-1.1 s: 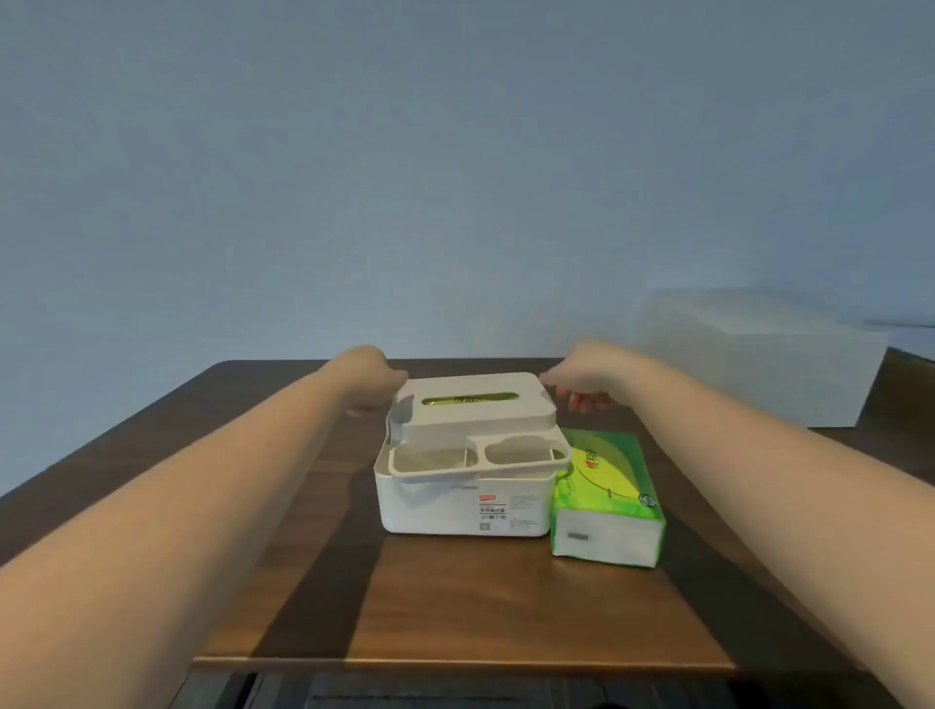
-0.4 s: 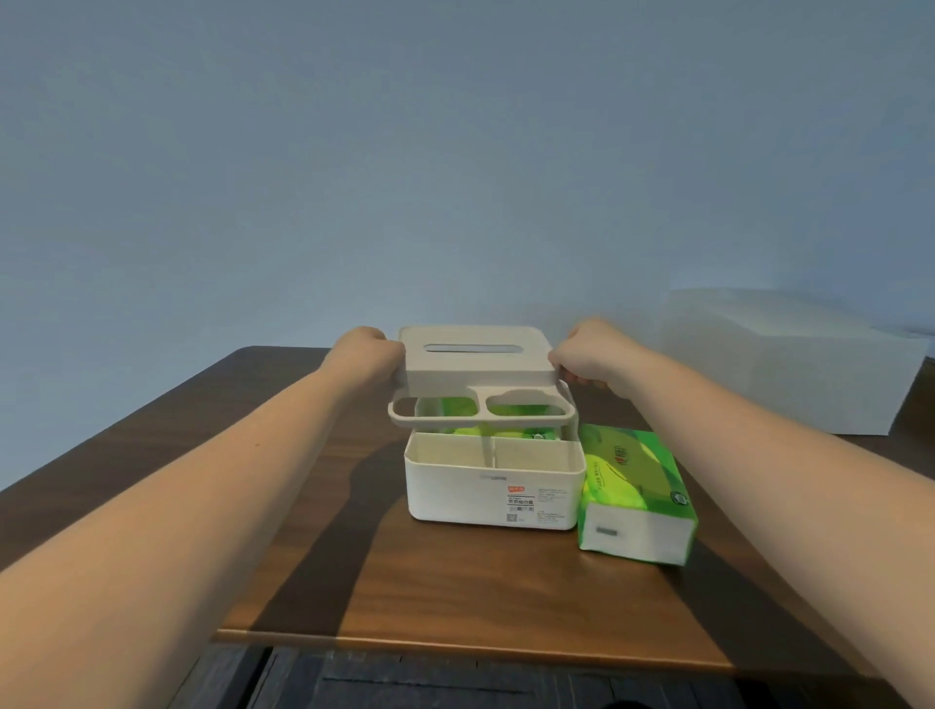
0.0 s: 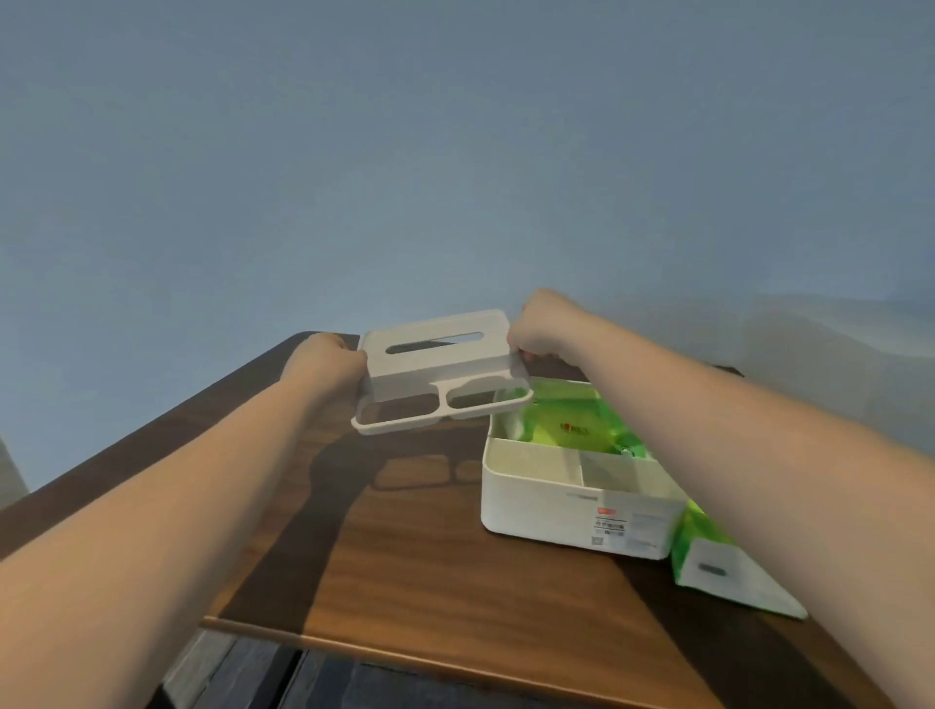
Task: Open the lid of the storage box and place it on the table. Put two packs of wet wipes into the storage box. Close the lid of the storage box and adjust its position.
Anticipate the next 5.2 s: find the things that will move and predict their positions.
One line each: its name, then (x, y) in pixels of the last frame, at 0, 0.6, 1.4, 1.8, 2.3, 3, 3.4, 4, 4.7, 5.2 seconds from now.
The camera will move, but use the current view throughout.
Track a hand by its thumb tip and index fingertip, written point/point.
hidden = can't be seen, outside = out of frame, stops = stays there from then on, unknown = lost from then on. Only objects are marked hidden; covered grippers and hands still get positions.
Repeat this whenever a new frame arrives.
white slotted box lid: (440, 370) (368, 431) (399, 440) (399, 440) (399, 440) (399, 440) (399, 440) (399, 440) (365, 440) (385, 437)
flat green wet wipes pack: (574, 424) (574, 424) (574, 424) (574, 424) (588, 422) (497, 345) (480, 374) (476, 396) stops
thick green wet wipes pack: (726, 563) (726, 563) (726, 563) (726, 563) (763, 541) (665, 345) (585, 377) (592, 415) stops
left hand: (351, 363)/(348, 375) (298, 416)/(292, 435) (330, 393)/(321, 403) (486, 371)/(472, 394) (521, 398)/(514, 414) (456, 319)/(451, 333) (450, 361)/(441, 371) (433, 370)/(432, 391) (298, 411)/(293, 422) (306, 423)/(303, 434)
right hand: (526, 342)/(526, 352) (441, 415)/(448, 405) (456, 376)/(455, 393) (685, 398)/(695, 396) (675, 480)/(723, 476) (619, 340)/(647, 252) (551, 398)/(518, 312) (532, 403)/(521, 367) (430, 403)/(438, 413) (426, 406)/(439, 397)

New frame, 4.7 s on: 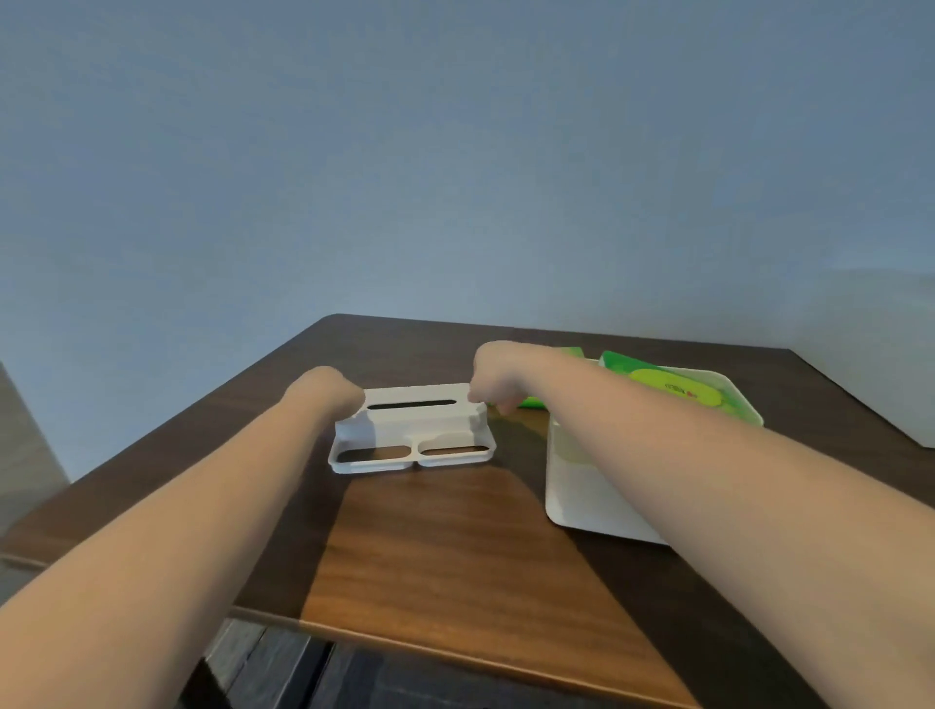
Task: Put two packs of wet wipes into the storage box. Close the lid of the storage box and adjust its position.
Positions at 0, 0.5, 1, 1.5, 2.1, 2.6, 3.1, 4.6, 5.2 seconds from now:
white slotted box lid: (413, 425) (431, 423) (411, 389) (522, 352) (652, 413) (640, 410) (641, 413) (651, 412) (743, 369)
white storage box: (606, 479) (606, 479) (606, 479) (606, 479) (606, 479) (606, 479) (606, 479) (631, 484) (716, 436)
thick green wet wipes pack: (672, 387) (672, 387) (672, 387) (672, 387) (672, 387) (672, 387) (672, 387) (672, 387) (777, 349)
right hand: (484, 387)/(494, 398) (477, 390)/(487, 380) (477, 377)/(472, 382) (614, 335)/(627, 346) (771, 422)/(783, 445) (753, 424)/(743, 422) (760, 442)/(738, 431) (757, 475)/(743, 483) (840, 446)/(826, 437)

